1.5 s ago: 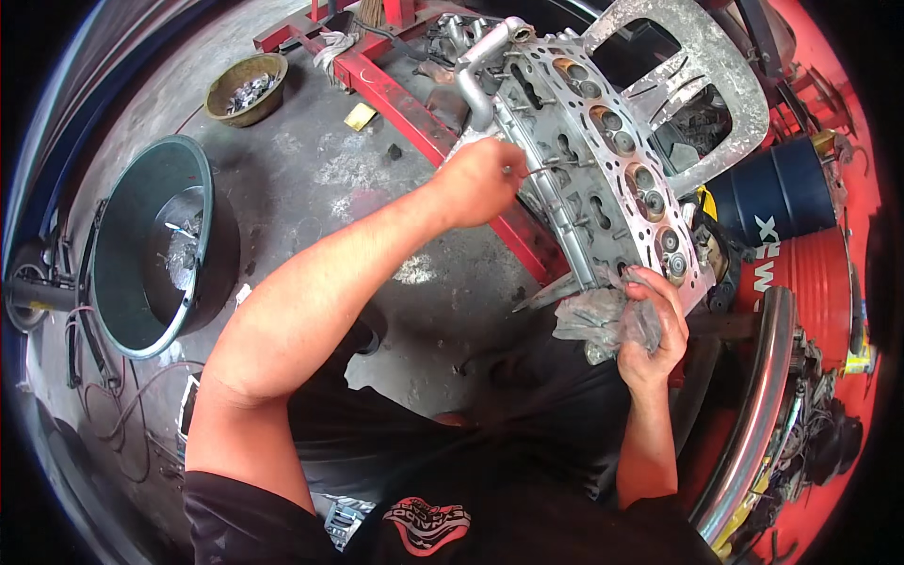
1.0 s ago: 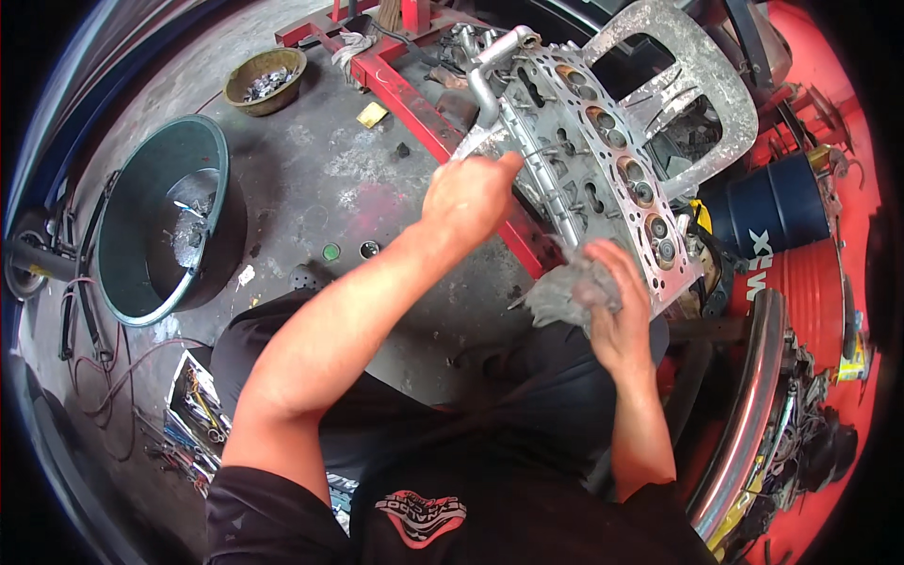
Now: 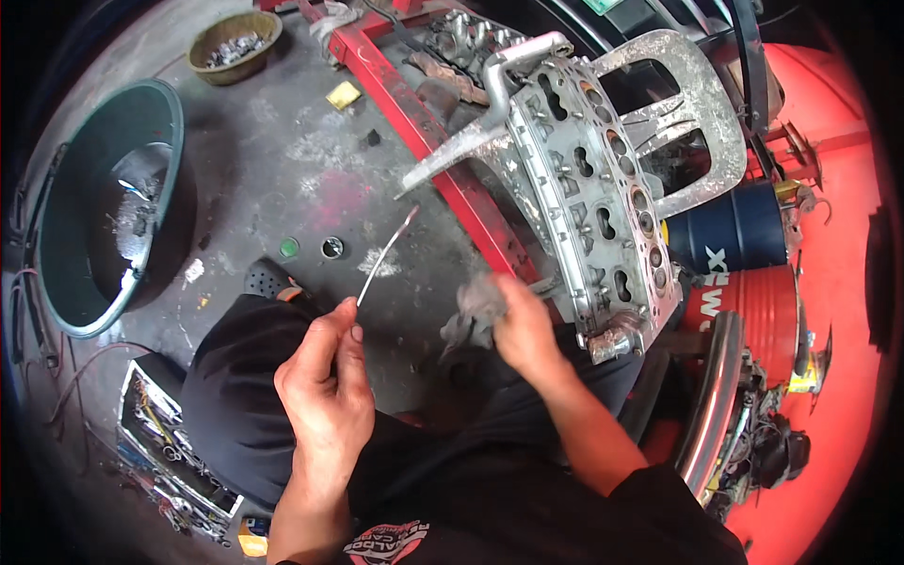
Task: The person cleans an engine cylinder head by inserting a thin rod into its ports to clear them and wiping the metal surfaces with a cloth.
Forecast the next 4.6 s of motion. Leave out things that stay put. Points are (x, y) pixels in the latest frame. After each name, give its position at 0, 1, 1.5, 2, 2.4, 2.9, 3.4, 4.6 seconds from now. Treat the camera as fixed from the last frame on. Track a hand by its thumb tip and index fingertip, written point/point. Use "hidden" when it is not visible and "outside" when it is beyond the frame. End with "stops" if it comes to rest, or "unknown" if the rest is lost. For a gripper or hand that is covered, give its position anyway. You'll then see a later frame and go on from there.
grey cloth rag: (473, 311) (467, 256) (490, 246) (458, 291) (522, 267) (515, 229) (530, 230) (460, 274)
thin metal rod: (386, 253) (435, 303) (449, 304) (380, 289) hidden hidden hidden hidden
left hand: (344, 330)/(346, 308) (395, 363)/(398, 344) (406, 364)/(409, 343) (386, 333)/(383, 313) (411, 318)/(392, 294) (506, 167)/(509, 149) (544, 198)/(553, 189) (443, 188)/(460, 193)
right hand: (497, 321)/(488, 289) (535, 212)/(535, 208) (531, 203)/(530, 198) (478, 287)/(500, 278) (497, 288)/(505, 283) (498, 342)/(514, 316) (476, 336)/(491, 305) (437, 357)/(438, 331)

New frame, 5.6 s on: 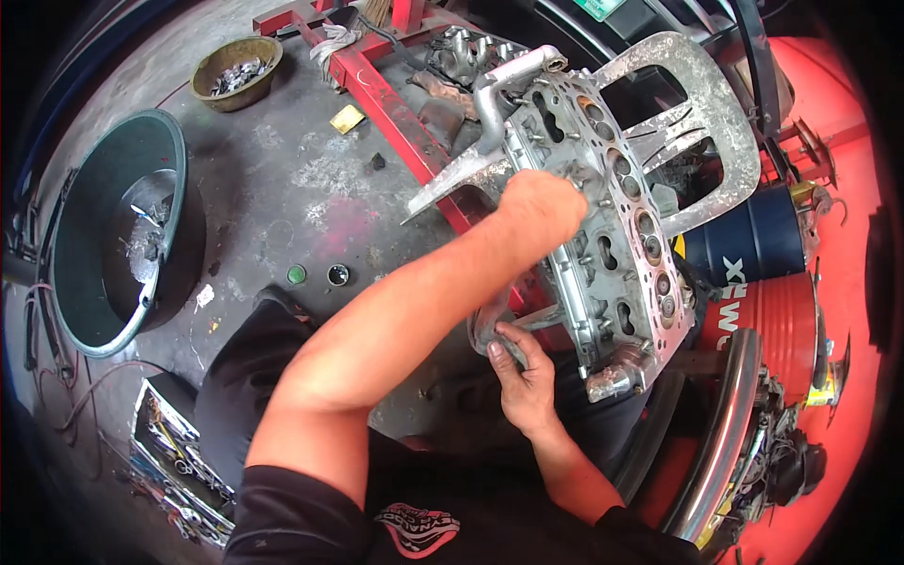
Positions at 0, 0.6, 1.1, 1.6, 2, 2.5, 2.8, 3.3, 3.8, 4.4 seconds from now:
grey cloth rag: (487, 322) (486, 295) (560, 293) (561, 292) (560, 298) (574, 267) (582, 269) (544, 280) (549, 329) (481, 399)
left hand: (554, 216)/(554, 215) (471, 178)/(463, 190) (554, 206)/(566, 197) (550, 203)/(554, 190) (542, 232)/(536, 228) (582, 221)/(590, 205) (594, 199)/(606, 206) (566, 215)/(575, 209) (527, 257)/(516, 239) (358, 323)/(352, 326)
right hand: (490, 348)/(494, 329) (535, 298)/(527, 298) (585, 328)/(594, 315) (593, 325)/(591, 320) (593, 296)/(594, 296) (595, 298)/(591, 295) (592, 304)/(588, 301) (594, 293)/(596, 294) (600, 325)/(581, 307) (509, 377)/(504, 379)

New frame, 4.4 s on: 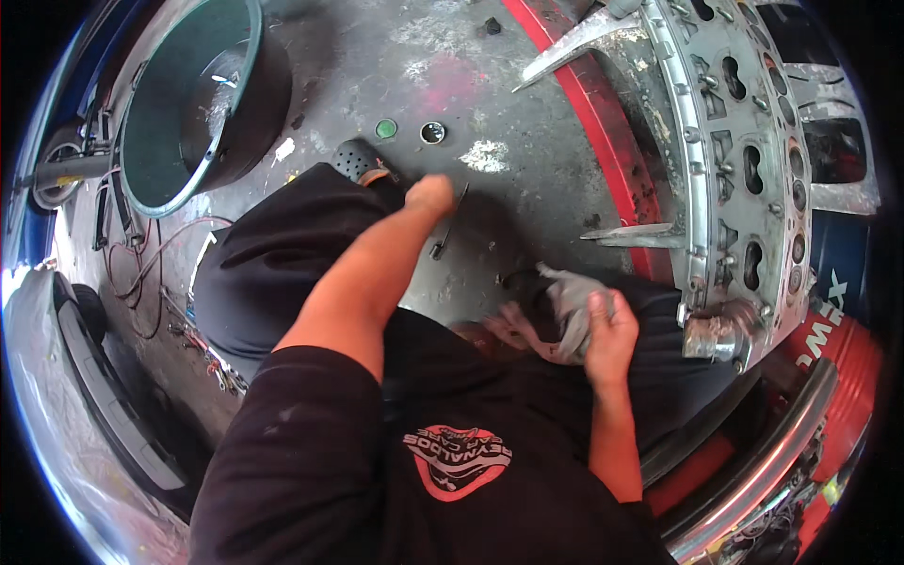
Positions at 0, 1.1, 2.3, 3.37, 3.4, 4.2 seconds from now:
grey cloth rag: (554, 311) (665, 288) (675, 274) (679, 273) (680, 270) (699, 287)
left hand: (445, 194)/(438, 197) (597, 49)/(604, 42) (656, 81)/(683, 77) (649, 100)/(663, 97) (651, 99)/(662, 95) (680, 72)/(681, 82)
right hand: (592, 294)/(586, 295) (684, 334)/(713, 322) (676, 324)/(712, 312) (690, 326)/(717, 312) stops

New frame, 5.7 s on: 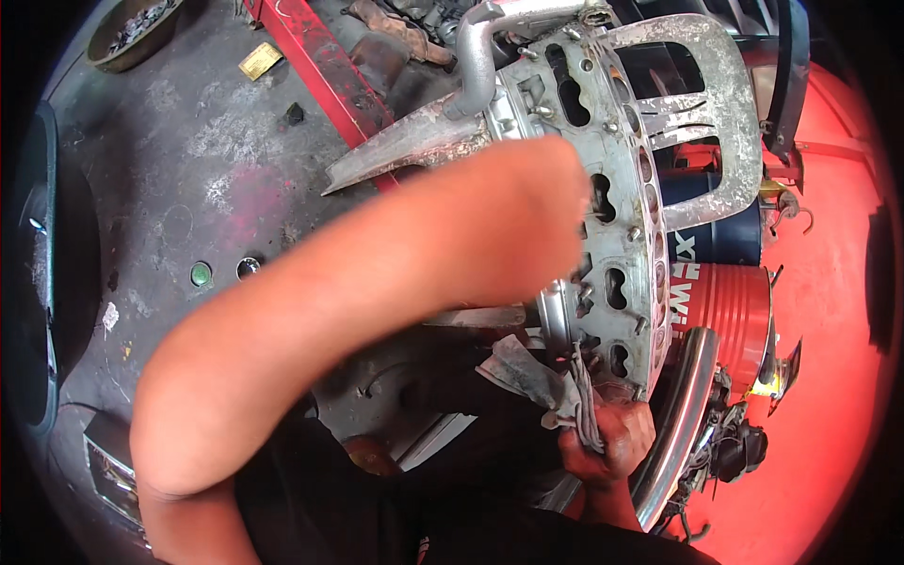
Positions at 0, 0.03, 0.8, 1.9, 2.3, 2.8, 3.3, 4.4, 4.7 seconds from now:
grey cloth rag: (551, 386) (548, 388) (539, 391) (547, 381) (550, 378) (550, 380) (544, 384) (546, 428) (538, 403)
left hand: (549, 228)/(556, 223) (544, 229)/(551, 224) (537, 251)/(540, 244) (541, 253)/(545, 240) (553, 231)/(570, 230) (542, 258)/(551, 249) (528, 265)/(531, 249) (540, 223)/(550, 208) (518, 229)/(529, 219)
right hand: (570, 422)/(595, 413) (570, 422)/(596, 413) (560, 425)/(586, 414) (571, 413)/(593, 402) (571, 416)/(593, 410) (570, 416)/(592, 413) (563, 419)/(589, 414) (563, 445)/(592, 439) (562, 434)/(591, 429)

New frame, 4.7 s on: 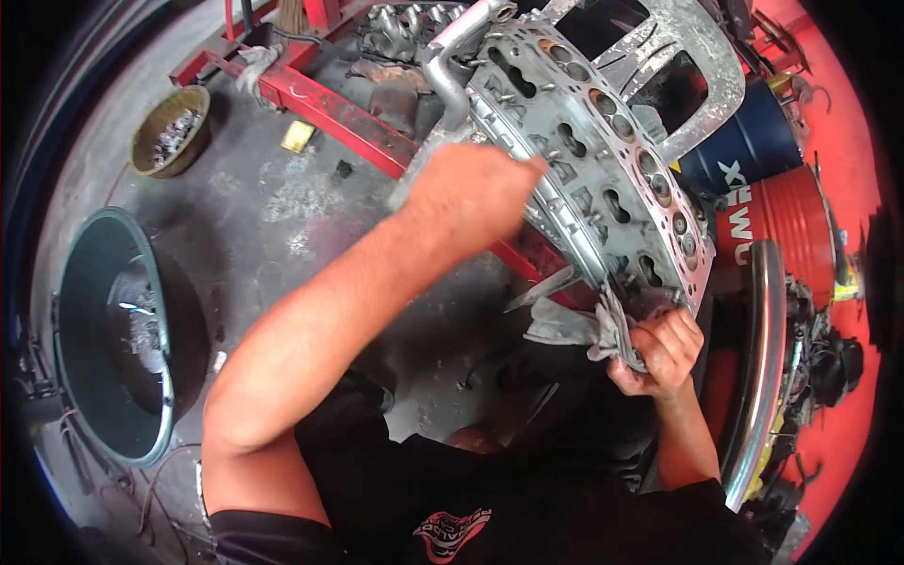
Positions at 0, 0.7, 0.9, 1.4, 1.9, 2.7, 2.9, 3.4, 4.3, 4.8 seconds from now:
grey cloth rag: (583, 326) (591, 322) (600, 323) (611, 323) (615, 320) (591, 321) (584, 324) (584, 317) (579, 306) (585, 310)
left hand: (511, 186)/(521, 178) (531, 203)/(533, 191) (537, 175)/(552, 166) (548, 214)/(551, 195) (545, 178)/(553, 174) (526, 201)/(528, 180) (515, 203)/(522, 189) (522, 170)/(526, 159) (528, 190)/(532, 159) (513, 158)/(519, 146)
right hand: (614, 352)/(638, 341) (618, 349)/(642, 332) (620, 351)/(645, 333) (621, 349)/(646, 330) (623, 343)/(651, 328) (619, 348)/(641, 336) (615, 345)/(636, 335) (616, 333)/(636, 317) (623, 327)/(641, 316) (613, 331)/(633, 320)

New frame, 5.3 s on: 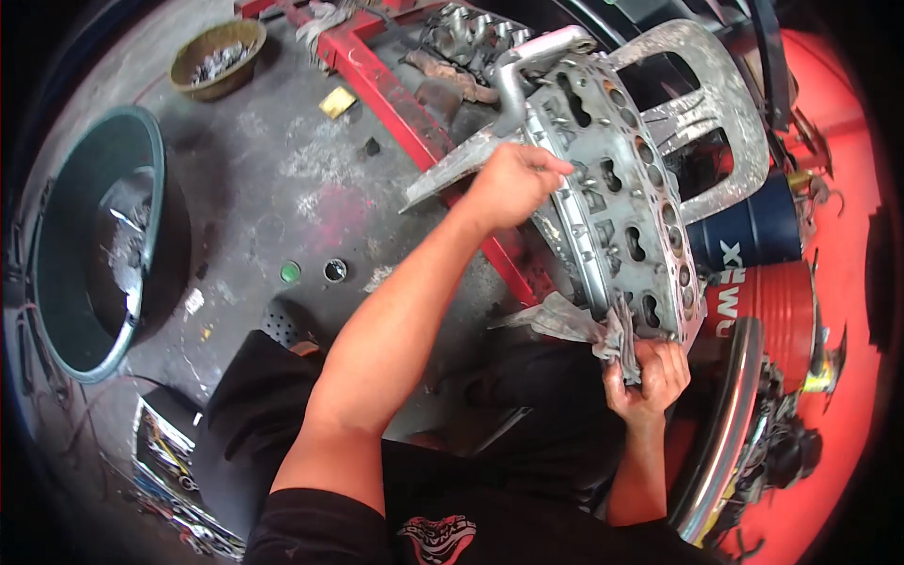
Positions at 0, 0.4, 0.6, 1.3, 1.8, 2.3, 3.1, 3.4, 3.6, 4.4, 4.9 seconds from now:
grey cloth rag: (582, 328) (598, 335) (602, 338) (602, 338) (627, 344) (643, 370) (585, 329) (592, 325) (585, 327) stops
thin metal rod: (583, 171) (599, 175) hidden hidden hidden hidden (587, 178) (595, 186) (594, 185) (588, 180) (583, 180)
left hand: (563, 184)/(569, 178) (582, 192)/(588, 188) (581, 204)/(588, 199) (579, 212)/(579, 207) (595, 221)/(597, 221) (592, 185)/(597, 190) (574, 192)/(579, 186) (572, 201)/(575, 193) (560, 210)/(565, 197) (561, 198)/(568, 198) (551, 203)/(558, 192)

